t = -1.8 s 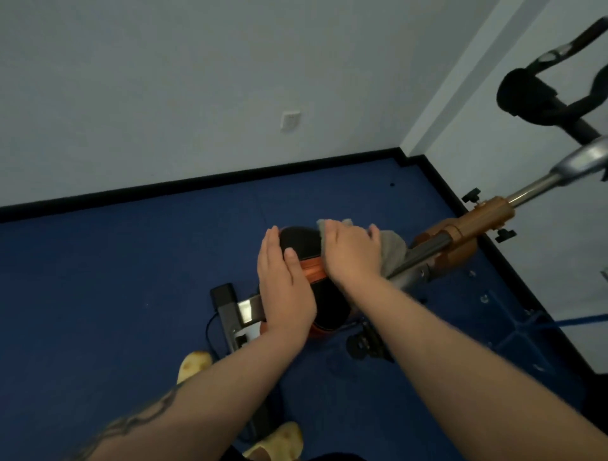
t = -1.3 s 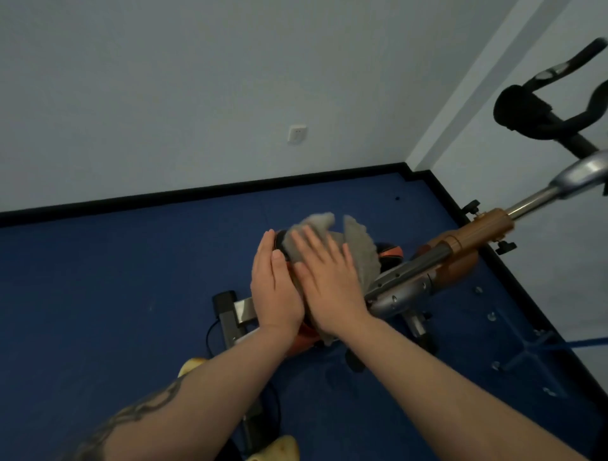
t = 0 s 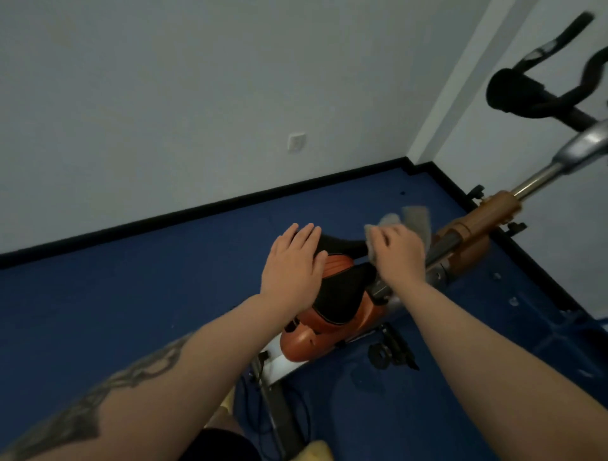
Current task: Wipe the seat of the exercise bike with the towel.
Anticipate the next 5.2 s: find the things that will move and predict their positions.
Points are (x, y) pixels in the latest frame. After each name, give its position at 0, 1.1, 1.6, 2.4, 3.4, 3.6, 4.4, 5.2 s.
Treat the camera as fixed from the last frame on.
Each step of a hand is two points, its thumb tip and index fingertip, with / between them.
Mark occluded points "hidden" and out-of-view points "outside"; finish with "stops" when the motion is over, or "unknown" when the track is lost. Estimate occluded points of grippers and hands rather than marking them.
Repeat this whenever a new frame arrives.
gray towel: (401, 233) (353, 277) (354, 270) (344, 281) (357, 265) (361, 277) (364, 274) (358, 266)
left hand: (323, 248)/(315, 222) (326, 232)/(336, 233) (324, 229)/(339, 236) (324, 233)/(339, 235) (327, 232)/(341, 236) (326, 232)/(340, 234) (324, 233)/(340, 234) (323, 226)/(336, 234)
right hand: (374, 225)/(373, 237) (312, 266)/(351, 264) (328, 258)/(369, 265) (353, 256)/(378, 272) (358, 237)/(372, 227) (387, 225)/(385, 230) (384, 235)/(414, 258) (340, 254)/(376, 259)

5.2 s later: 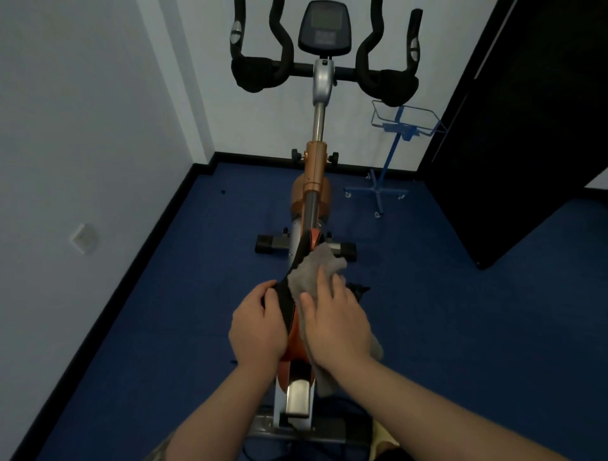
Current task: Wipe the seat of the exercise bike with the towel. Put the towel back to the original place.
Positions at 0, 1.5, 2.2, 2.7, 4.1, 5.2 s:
gray towel: (321, 283) (498, 343) outside (567, 210) (482, 106) (407, 102)
left hand: (265, 287)/(277, 281) (501, 310)/(496, 277) (597, 260)/(571, 267) (587, 222)/(584, 219) (454, 97)/(455, 102) (399, 103)/(399, 108)
right hand: (305, 291)/(321, 265) (528, 355)/(504, 286) outside (577, 189)/(561, 199) (487, 99)/(482, 97) (413, 105)/(410, 106)

